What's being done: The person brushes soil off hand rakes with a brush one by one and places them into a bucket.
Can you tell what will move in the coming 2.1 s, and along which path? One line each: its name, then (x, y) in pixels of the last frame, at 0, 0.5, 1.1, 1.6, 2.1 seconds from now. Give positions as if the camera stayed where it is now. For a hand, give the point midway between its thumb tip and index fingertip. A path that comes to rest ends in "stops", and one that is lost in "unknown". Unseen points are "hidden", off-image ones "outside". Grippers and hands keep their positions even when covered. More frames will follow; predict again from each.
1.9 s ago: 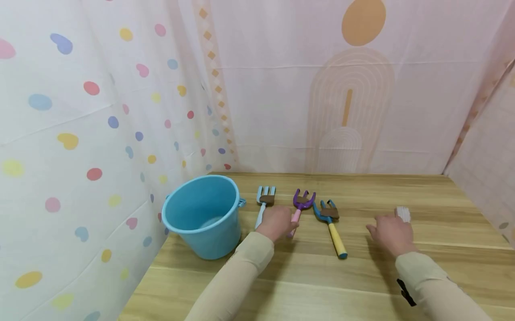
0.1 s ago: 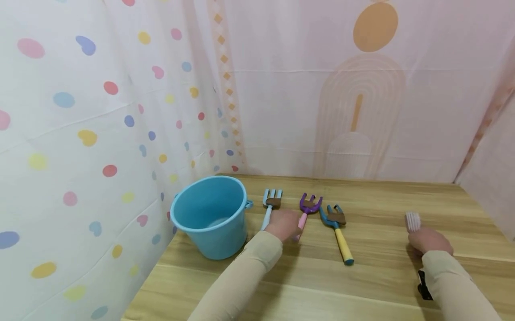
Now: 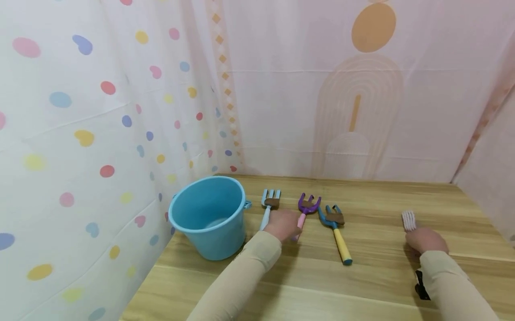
pink cleaning brush: hidden hidden (383, 212) (365, 210) (363, 208)
left hand: (283, 229) (281, 227) (284, 224) (288, 221) (290, 218)

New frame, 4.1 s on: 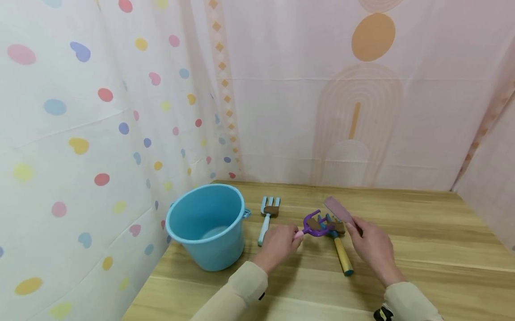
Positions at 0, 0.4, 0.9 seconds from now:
pink cleaning brush: (345, 217) (337, 219) (334, 222)
left hand: (287, 236) (287, 241) (288, 247)
right hand: (336, 221) (329, 223) (326, 227)

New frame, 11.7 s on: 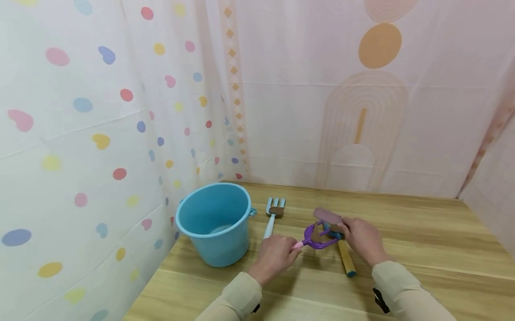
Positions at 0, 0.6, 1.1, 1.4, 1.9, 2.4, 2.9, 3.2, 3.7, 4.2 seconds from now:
purple hand rake with pink handle: (307, 242) (306, 240) (307, 241) (309, 243) (301, 238) (298, 231) (299, 232) (298, 232) (299, 235) (305, 237)
pink cleaning brush: (335, 220) (328, 223) (330, 220) (332, 218) (331, 217) (325, 223) (325, 227) (323, 225) (316, 230) (323, 228)
left hand: (285, 249) (286, 248) (287, 248) (288, 249) (285, 245) (282, 239) (283, 241) (281, 240) (283, 240) (287, 243)
right hand: (326, 222) (322, 225) (322, 223) (324, 222) (323, 220) (317, 226) (317, 230) (315, 229) (310, 230) (314, 230)

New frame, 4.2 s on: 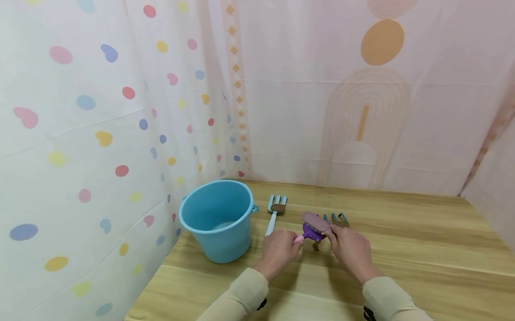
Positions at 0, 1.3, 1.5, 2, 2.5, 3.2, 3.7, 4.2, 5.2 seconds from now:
pink cleaning brush: (323, 226) (327, 218) (320, 233) (329, 225) (334, 221) (318, 229) (329, 227) (334, 224) (350, 223)
right hand: (315, 229) (318, 221) (314, 231) (320, 229) (325, 228) (312, 230) (320, 231) (324, 229) (342, 227)

